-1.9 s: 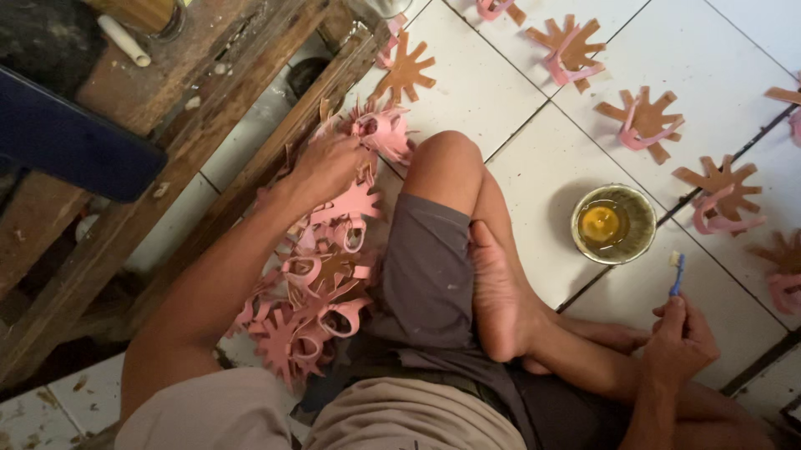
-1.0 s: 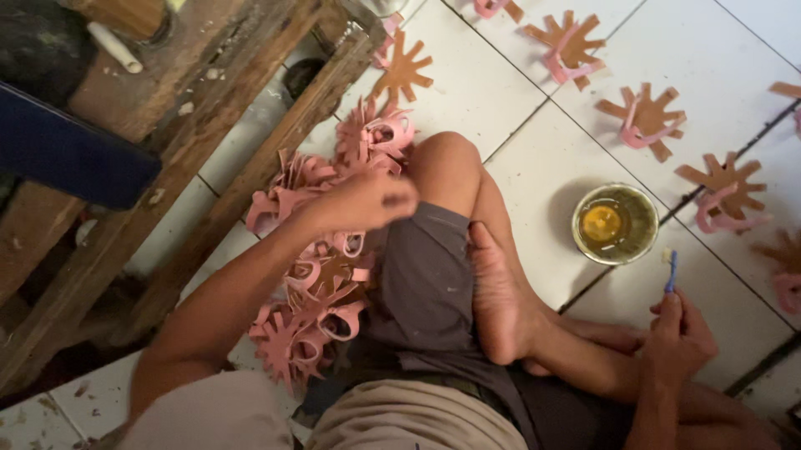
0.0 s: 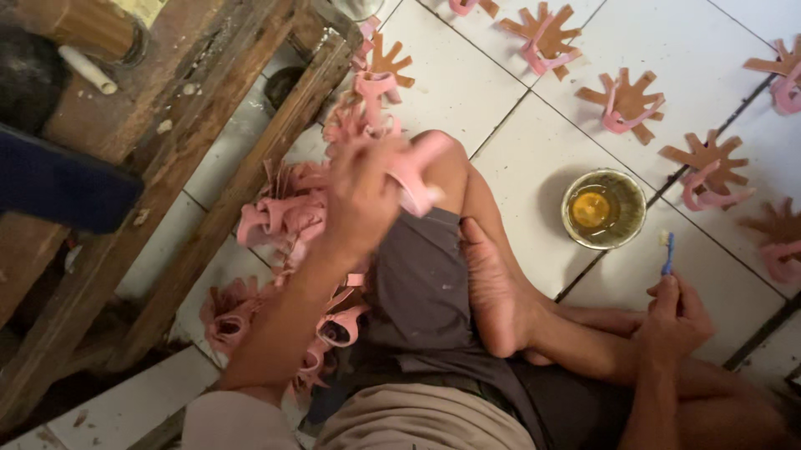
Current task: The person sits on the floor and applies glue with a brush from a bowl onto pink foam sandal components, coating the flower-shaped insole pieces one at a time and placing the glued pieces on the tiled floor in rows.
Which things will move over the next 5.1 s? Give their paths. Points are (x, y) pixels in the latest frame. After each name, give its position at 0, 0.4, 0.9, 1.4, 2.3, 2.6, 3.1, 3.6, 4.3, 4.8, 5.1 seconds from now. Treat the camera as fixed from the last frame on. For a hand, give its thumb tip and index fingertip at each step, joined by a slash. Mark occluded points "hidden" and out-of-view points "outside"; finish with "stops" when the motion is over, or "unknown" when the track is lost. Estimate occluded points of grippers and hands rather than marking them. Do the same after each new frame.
blue toothbrush: (668, 256) (644, 266) (610, 235) (655, 316) (647, 297) (644, 303) (732, 333) (614, 284) (636, 324) (638, 315) (630, 298)
pink and tan sandal upper: (407, 172) (484, 252) (498, 269) (546, 311) (534, 323) (529, 324) (524, 314) (527, 324) (553, 329) (549, 332) (546, 341)
left hand: (395, 166)/(399, 138) (479, 235)/(501, 211) (508, 233)/(512, 238) (551, 296)/(609, 257) (556, 299)/(592, 268) (547, 296)/(586, 270) (549, 280)/(581, 252) (550, 295)/(580, 267) (549, 317)/(588, 302) (544, 328)/(591, 301) (533, 356)/(596, 318)
right hand: (670, 280)/(665, 272) (647, 278)/(650, 266) (621, 262)/(623, 260) (656, 350)/(670, 335) (651, 333)/(666, 313) (648, 334)/(665, 318) (713, 363)/(725, 349) (623, 320)/(641, 303) (649, 351)/(663, 333) (651, 349)/(662, 330) (643, 341)/(656, 319)

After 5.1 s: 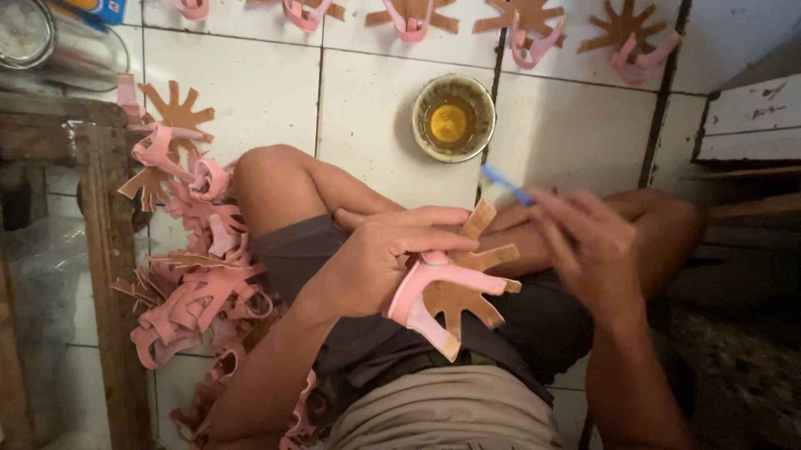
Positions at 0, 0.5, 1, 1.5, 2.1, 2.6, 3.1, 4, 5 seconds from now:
blue toothbrush: (509, 188) (531, 189) (531, 171) (518, 220) (552, 179) (574, 190) (534, 204) (528, 142) (545, 193)
pink and tan sandal upper: (448, 283) (441, 279) (440, 271) (445, 268) (444, 263) (466, 250) (447, 268) (422, 233) (438, 246)
left hand: (444, 303)/(472, 237) (436, 306)/(457, 231) (436, 284)/(463, 229) (440, 254)/(462, 229) (436, 254)/(461, 224) (385, 223)/(429, 199) (443, 257)/(459, 223) (420, 245)/(429, 226) (446, 248)/(454, 208)
right hand: (541, 219)/(539, 193) (558, 207)/(556, 186) (553, 198)/(554, 177) (545, 237)/(543, 216) (573, 205)/(567, 187) (532, 224)/(529, 220) (551, 232)/(543, 205) (549, 171)/(548, 152) (573, 214)/(573, 197)

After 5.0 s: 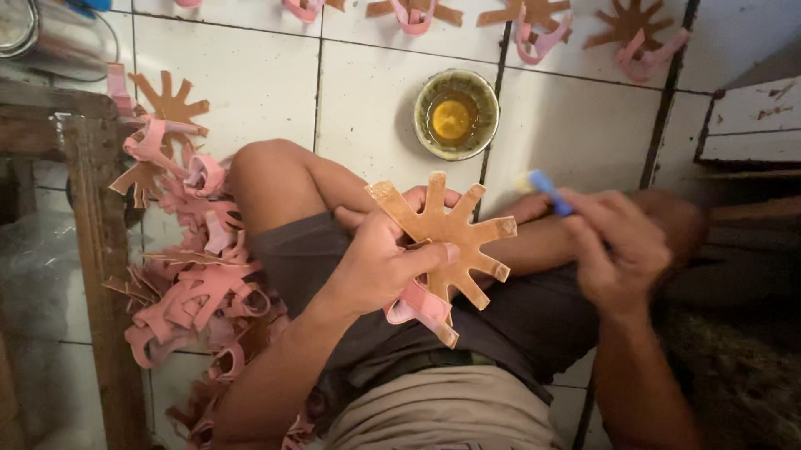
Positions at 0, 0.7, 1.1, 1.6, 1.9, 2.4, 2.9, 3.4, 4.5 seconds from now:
blue toothbrush: (549, 194) (568, 156) (514, 201) (538, 204) (574, 159) (515, 194) (577, 180) (518, 208) (520, 205)
pink and tan sandal upper: (442, 247) (425, 235) (434, 241) (435, 241) (427, 233) (433, 229) (423, 215) (430, 223) (414, 198)
left hand: (450, 250)/(458, 209) (438, 241)/(447, 200) (442, 238)/(458, 217) (442, 238)/(461, 203) (436, 225)/(447, 198) (440, 219)/(447, 178) (418, 202)/(427, 158) (421, 208)/(431, 187) (427, 188)/(449, 196)
right hand: (577, 216)/(578, 198) (581, 188)/(578, 173) (540, 220)/(537, 198) (551, 217)/(552, 194) (587, 190)/(589, 175) (540, 219)/(538, 199) (584, 212)/(582, 192) (547, 231)/(544, 214) (545, 232)/(540, 214)

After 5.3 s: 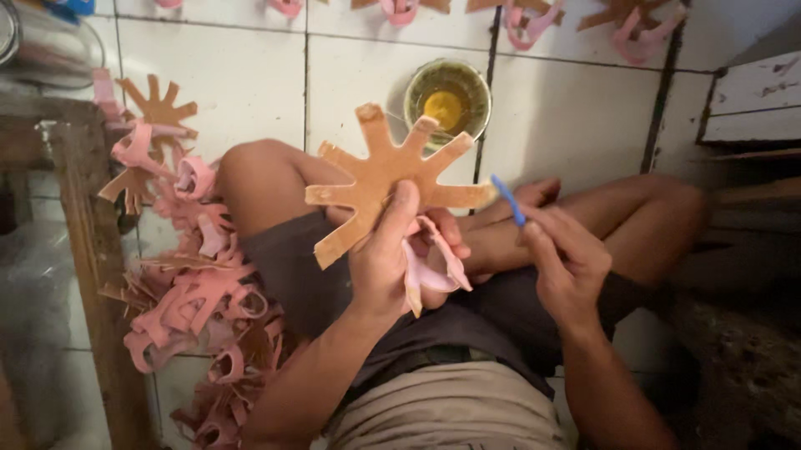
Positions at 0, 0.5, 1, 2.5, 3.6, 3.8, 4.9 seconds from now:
blue toothbrush: (509, 201) (577, 170) (491, 217) (559, 151) (538, 159) (543, 148) (542, 104)
pink and tan sandal upper: (398, 194) (392, 194) (366, 192) (420, 35) outside stops
pink and tan sandal upper: (134, 159) (134, 159) (134, 159) (134, 159) (134, 159) (134, 159) (166, 146)
left hand: (403, 188)/(435, 177) (402, 213)/(418, 210) (428, 211)/(415, 200) (381, 53)/(404, 74) outside outside (201, 157)/(194, 163)
right hand: (540, 227)/(536, 211) (578, 201)/(569, 183) (521, 243)/(514, 227) (568, 179)/(565, 169) (547, 182)/(543, 175) (552, 174)/(548, 169) (552, 127)/(542, 127)

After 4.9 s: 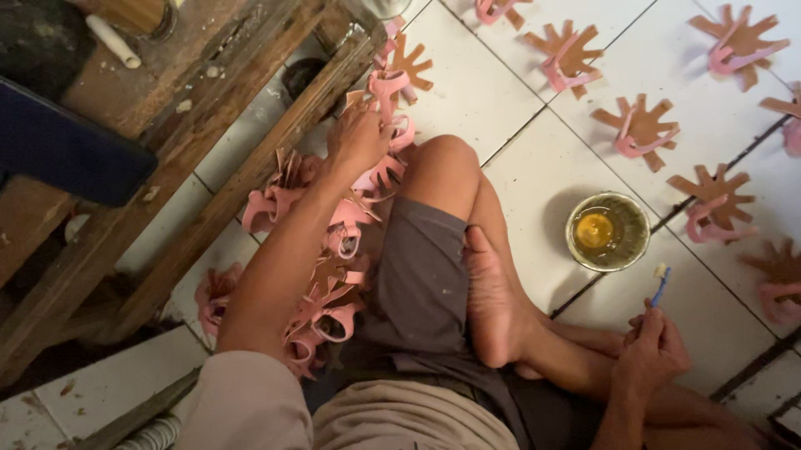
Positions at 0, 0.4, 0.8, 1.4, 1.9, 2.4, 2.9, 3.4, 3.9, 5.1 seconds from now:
blue toothbrush: (660, 288) (655, 289) (653, 288) (635, 301) (589, 239) (729, 358) (643, 325) (635, 318) (694, 382) (639, 357)
pink and tan sandal upper: (382, 95) (371, 110) (369, 151) (538, 276) (508, 295) (531, 316) (556, 346) (553, 353) (576, 328) (562, 356)
left hand: (394, 119)/(383, 119) (364, 116)/(361, 102) (356, 133)/(364, 109) (515, 270)/(547, 261) (512, 262)/(524, 249) (542, 292)/(568, 271) (570, 319)/(597, 296) (568, 323)/(595, 304) (548, 345)/(583, 316) (546, 337)/(595, 319)
right hand: (654, 310)/(645, 303) (651, 312)/(643, 305) (651, 313)/(642, 305) (623, 323)/(608, 309) (595, 253)/(597, 256) (713, 395)/(717, 382) (643, 356)/(660, 341) (640, 361)/(656, 342) (692, 412)/(702, 396) (651, 383)/(665, 364)

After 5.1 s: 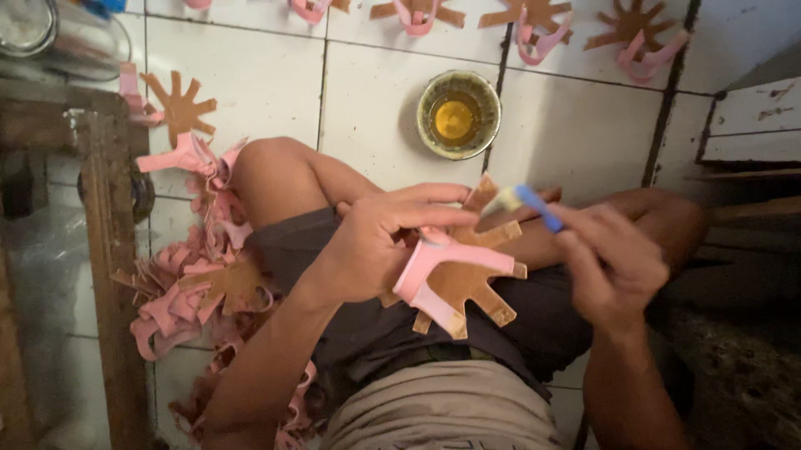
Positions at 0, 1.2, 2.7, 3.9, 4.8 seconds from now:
blue toothbrush: (537, 209) (594, 181) (590, 185) (593, 167) (534, 191)
pink and tan sandal upper: (459, 269) (457, 263) (476, 258) (443, 239) (437, 240)
left hand: (447, 257)/(470, 212) (442, 253)/(469, 212) (403, 227)/(437, 216) (451, 250)/(453, 225) (449, 245)/(463, 198)
right hand: (560, 224)/(558, 201) (614, 206)/(609, 189) (543, 218)/(540, 210) (606, 200)/(600, 181) (554, 215)/(548, 192)

